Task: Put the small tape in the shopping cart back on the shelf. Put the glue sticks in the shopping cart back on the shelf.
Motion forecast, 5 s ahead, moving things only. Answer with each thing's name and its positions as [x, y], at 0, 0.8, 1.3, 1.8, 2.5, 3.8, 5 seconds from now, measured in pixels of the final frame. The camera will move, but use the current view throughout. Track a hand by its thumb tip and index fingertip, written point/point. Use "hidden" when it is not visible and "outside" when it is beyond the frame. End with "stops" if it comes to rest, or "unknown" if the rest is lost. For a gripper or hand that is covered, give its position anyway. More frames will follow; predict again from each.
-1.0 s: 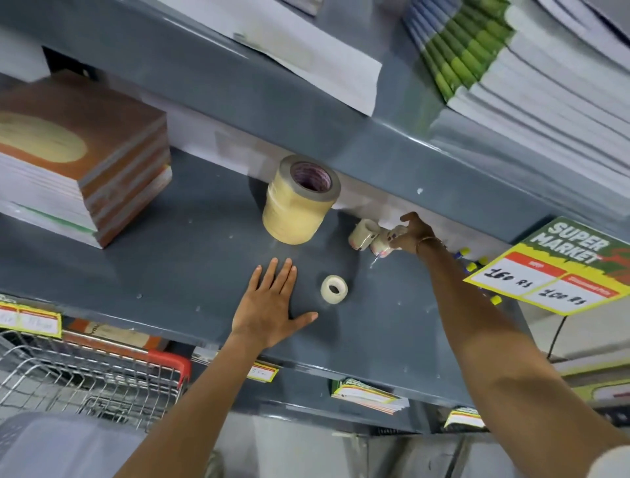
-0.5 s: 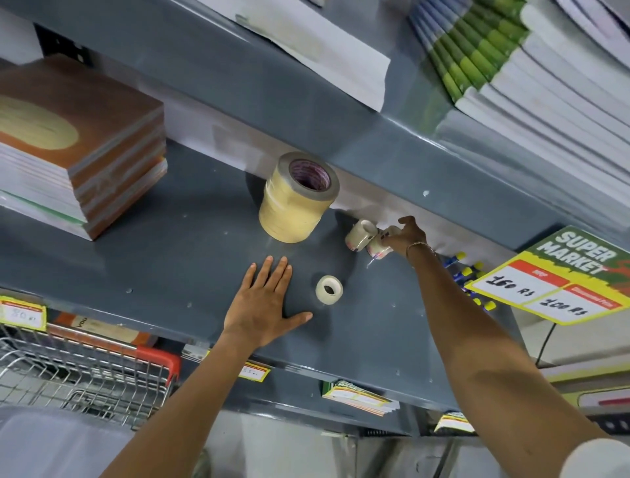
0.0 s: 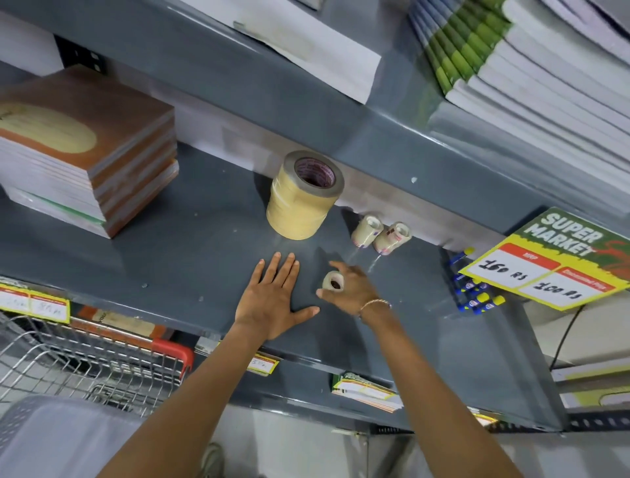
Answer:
small clear tape roll: [334, 283] [375, 216] [373, 216] [369, 216] hidden hidden [380, 221]
blue glue stick with yellow cap: hidden hidden hidden hidden hidden outside [517, 345]
blue glue stick with yellow cap: hidden hidden hidden hidden hidden outside [542, 350]
left hand: [317, 304]/[296, 257] [318, 304]/[296, 257] [317, 304]/[296, 257] [316, 303]/[296, 259] outside outside [500, 349]/[499, 335]
right hand: [319, 296]/[331, 267] [373, 229]/[373, 220] [369, 222]/[369, 216] [369, 215]/[371, 214] outside outside [522, 350]/[526, 348]

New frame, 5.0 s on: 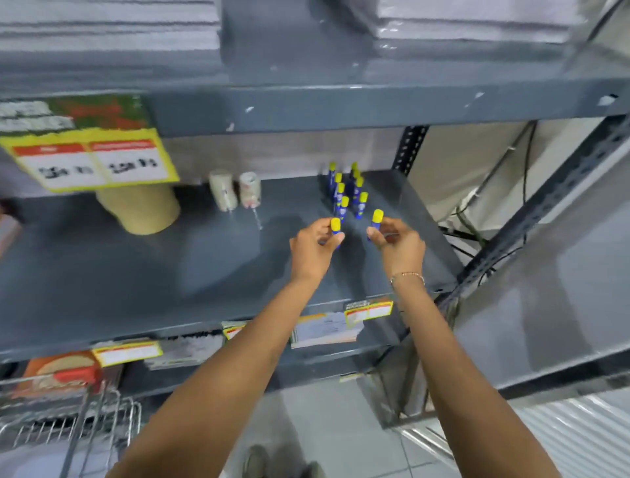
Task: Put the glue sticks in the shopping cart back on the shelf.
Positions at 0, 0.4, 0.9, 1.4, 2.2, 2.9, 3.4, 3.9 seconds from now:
blue glue stick with yellow cap: [336, 228] [350, 222] [349, 224] [342, 226] stops
blue glue stick with yellow cap: [376, 221] [370, 218] [368, 222] [362, 222] stops
blue glue stick with yellow cap: outside outside outside outside outside outside outside [300, 249]
blue glue stick with yellow cap: hidden hidden hidden hidden outside outside outside [345, 253]
left hand: [340, 238]/[338, 227] [353, 232]/[348, 224] [345, 242]/[341, 225] [294, 251]/[289, 249] outside outside outside [307, 260]/[301, 251]
right hand: [367, 230]/[375, 226] [365, 227]/[371, 226] [365, 238]/[370, 226] [309, 263]/[302, 263] outside outside [1, 447]/[11, 436] [341, 263]/[348, 262]

